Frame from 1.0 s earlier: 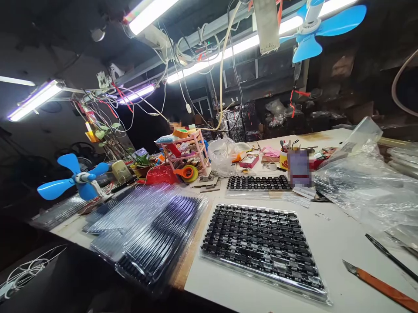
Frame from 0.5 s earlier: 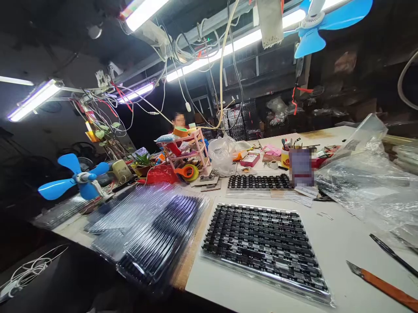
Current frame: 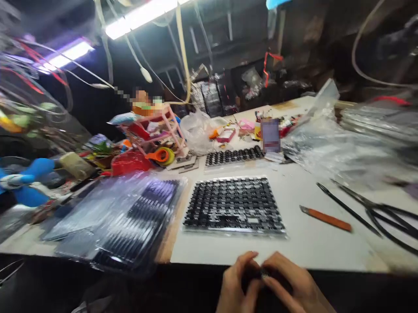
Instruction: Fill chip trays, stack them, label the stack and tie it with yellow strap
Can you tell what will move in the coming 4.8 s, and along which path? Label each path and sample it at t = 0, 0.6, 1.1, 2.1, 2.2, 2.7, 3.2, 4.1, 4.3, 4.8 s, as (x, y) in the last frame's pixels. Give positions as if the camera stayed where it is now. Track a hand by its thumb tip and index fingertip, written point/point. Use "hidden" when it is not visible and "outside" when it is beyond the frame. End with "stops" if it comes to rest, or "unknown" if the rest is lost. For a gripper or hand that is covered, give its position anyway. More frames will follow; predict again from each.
clear tray filled with black chips: (232, 205) (232, 205) (232, 205) (232, 205) (232, 205) (232, 205) (232, 205) (238, 216) (251, 231) (247, 224)
small black chip strip: (264, 273) (286, 228) (281, 217) hidden hidden hidden hidden hidden hidden hidden
orange utility knife: (327, 218) (327, 218) (327, 218) (327, 218) (327, 218) (327, 218) (332, 221) (347, 213) stops
left hand: (260, 281)/(257, 260) (233, 245)/(236, 235) (231, 246)/(234, 235) (233, 246)/(236, 234) (234, 247)/(238, 236) (236, 247)/(240, 238) (181, 223)/(175, 215) (185, 233)/(184, 224) (188, 240)/(189, 233) (188, 218)/(188, 212)

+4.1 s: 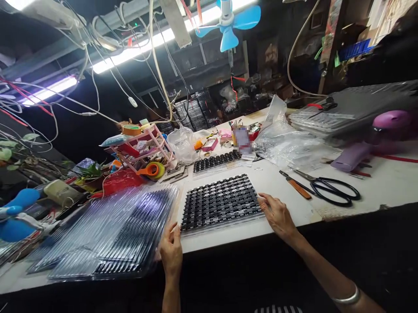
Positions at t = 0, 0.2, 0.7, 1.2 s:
clear tray filled with black chips: (220, 203) (230, 212) stops
left hand: (179, 226)/(178, 222) (182, 230)/(183, 228) (181, 214)/(181, 211) (180, 217)/(180, 214)
right hand: (259, 201)/(258, 197) (276, 201)/(273, 201) (266, 193)/(266, 191) (266, 194)/(268, 192)

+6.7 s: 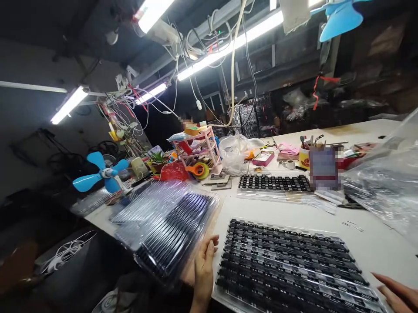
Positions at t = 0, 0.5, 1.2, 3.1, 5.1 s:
clear tray filled with black chips: (287, 268) (292, 270) (293, 280) (287, 287) (295, 288)
left hand: (213, 241)/(217, 237) (222, 245)/(222, 237) (221, 261)/(223, 252) (218, 259)/(218, 243) (223, 260)/(226, 238)

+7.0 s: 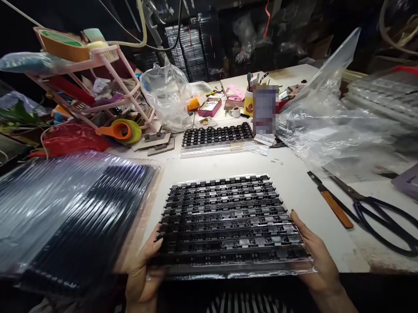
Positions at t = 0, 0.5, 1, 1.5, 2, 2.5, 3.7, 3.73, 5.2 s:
clear tray filled with black chips: (227, 223) (221, 224) (225, 220) (226, 220) (227, 223) (230, 220) (226, 215) (226, 215) (219, 207)
right hand: (285, 212)/(271, 207) (287, 208)/(267, 201) (290, 207)/(272, 198) (301, 211)/(276, 200) (289, 217)/(284, 211) (299, 220)/(290, 211) (288, 217)/(277, 203) (287, 216)/(276, 203) (290, 215)/(280, 204)

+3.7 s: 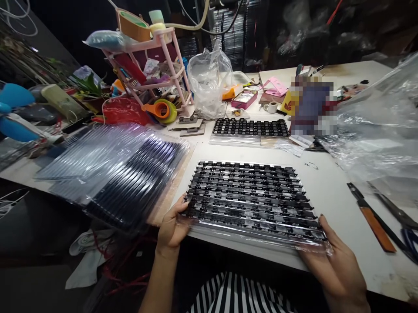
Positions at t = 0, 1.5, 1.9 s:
clear tray filled with black chips: (250, 201) (245, 191) (248, 191)

